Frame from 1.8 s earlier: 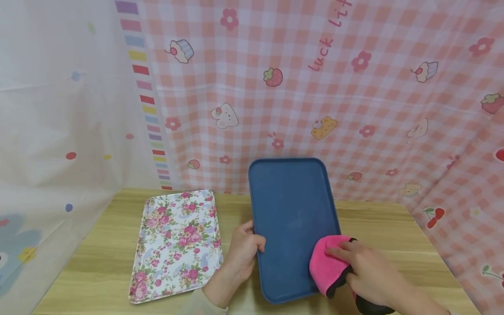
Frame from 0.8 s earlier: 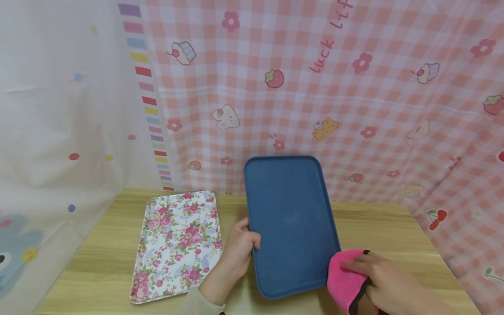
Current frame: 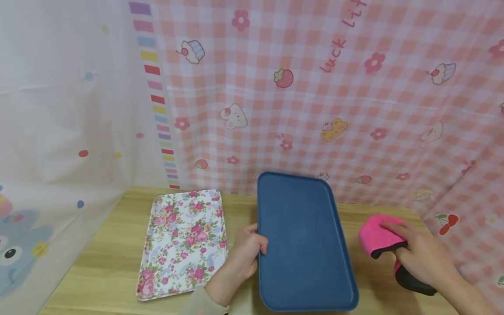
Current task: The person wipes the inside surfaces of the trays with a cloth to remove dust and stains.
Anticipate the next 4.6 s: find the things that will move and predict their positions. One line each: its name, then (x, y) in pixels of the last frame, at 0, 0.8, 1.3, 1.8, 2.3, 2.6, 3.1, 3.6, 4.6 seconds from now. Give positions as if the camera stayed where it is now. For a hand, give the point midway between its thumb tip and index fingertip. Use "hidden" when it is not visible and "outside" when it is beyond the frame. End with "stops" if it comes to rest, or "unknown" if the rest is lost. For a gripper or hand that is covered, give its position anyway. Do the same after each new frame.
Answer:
dark blue tray: (303, 240) (304, 250) (302, 253) stops
left hand: (268, 236) (272, 239) (271, 242) (273, 248) (268, 248) (263, 252) (260, 255) (254, 237) (182, 225)

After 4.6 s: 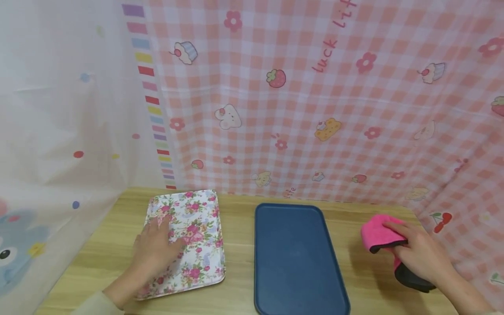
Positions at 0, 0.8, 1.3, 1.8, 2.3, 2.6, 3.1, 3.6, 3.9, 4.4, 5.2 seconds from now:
white floral tray: (180, 242) (180, 242) (180, 243) (177, 242) (178, 242) (179, 241) (185, 240) (203, 237) (217, 237) (241, 238) (265, 238)
pink and black cloth: (387, 240) (390, 243) (391, 244) (391, 243) (390, 243) (392, 243) (388, 240) (375, 232) (363, 226) (345, 218) (304, 203)
left hand: (178, 225) (155, 232) (150, 238) (150, 233) (154, 236) (154, 234) (160, 236) (176, 231) (188, 232) (211, 232) (233, 231)
right hand: (378, 230) (380, 234) (382, 235) (383, 235) (381, 234) (382, 233) (378, 230) (366, 221) (356, 216) (340, 209) (305, 195)

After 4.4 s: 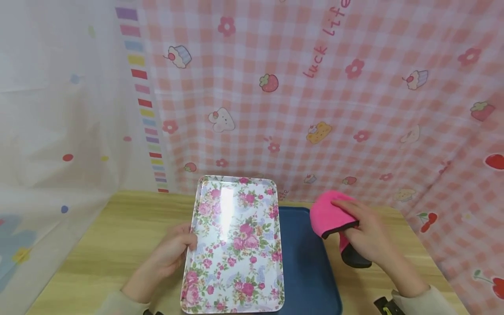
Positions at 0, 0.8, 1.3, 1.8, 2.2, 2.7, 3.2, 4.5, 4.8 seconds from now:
white floral tray: (235, 241) (259, 241) (262, 241) (262, 241) (263, 241) (263, 240) (263, 240) (261, 235) (260, 233)
pink and black cloth: (336, 219) (297, 205) (289, 202) (284, 199) (275, 198) (256, 197) (243, 198) (260, 210) (271, 209)
left hand: (204, 235) (226, 234) (230, 234) (231, 234) (231, 234) (232, 234) (232, 236) (229, 229) (227, 226)
right hand: (332, 210) (297, 196) (289, 193) (286, 190) (277, 189) (259, 190) (244, 191) (263, 203) (275, 202)

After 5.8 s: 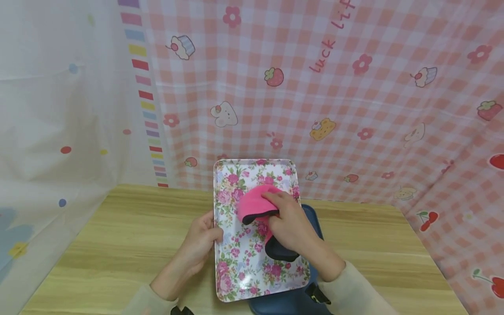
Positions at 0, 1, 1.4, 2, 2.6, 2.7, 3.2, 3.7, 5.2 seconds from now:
pink and black cloth: (261, 209) (236, 216) (237, 224) (260, 226) (276, 224) (277, 224) (274, 228) (254, 236) (271, 243)
right hand: (264, 202) (239, 210) (241, 217) (263, 217) (278, 216) (279, 216) (277, 220) (260, 228) (276, 234)

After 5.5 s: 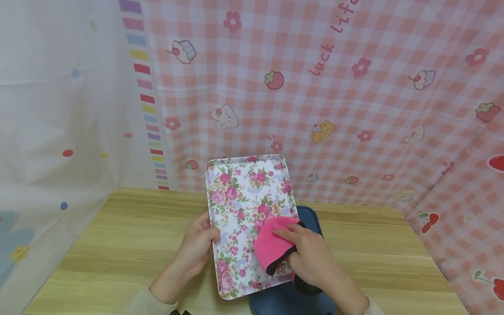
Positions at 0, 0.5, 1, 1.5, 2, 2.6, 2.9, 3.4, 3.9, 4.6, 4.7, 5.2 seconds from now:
pink and black cloth: (276, 246) (260, 255) (236, 269) (254, 268) (277, 266) (279, 279) (267, 281) (247, 282) (236, 270) (237, 249) (237, 245) (237, 222)
right hand: (280, 238) (266, 247) (242, 259) (258, 257) (281, 255) (283, 266) (269, 272) (250, 279) (242, 262) (241, 241) (241, 237) (237, 215)

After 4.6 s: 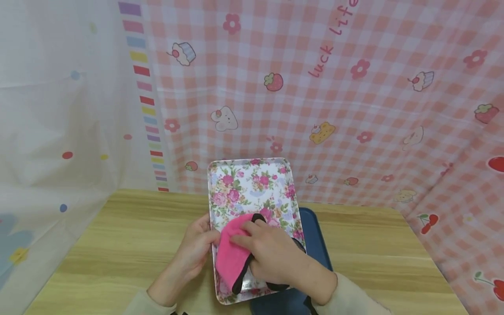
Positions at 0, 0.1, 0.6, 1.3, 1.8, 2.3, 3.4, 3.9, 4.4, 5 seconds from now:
pink and black cloth: (237, 251) (237, 247) (237, 224) (235, 194) (237, 188) (242, 198) (249, 246) (255, 275) (260, 275) (258, 227)
right hand: (241, 243) (242, 239) (238, 217) (236, 188) (240, 185) (245, 193) (252, 240) (257, 268) (260, 268) (261, 219)

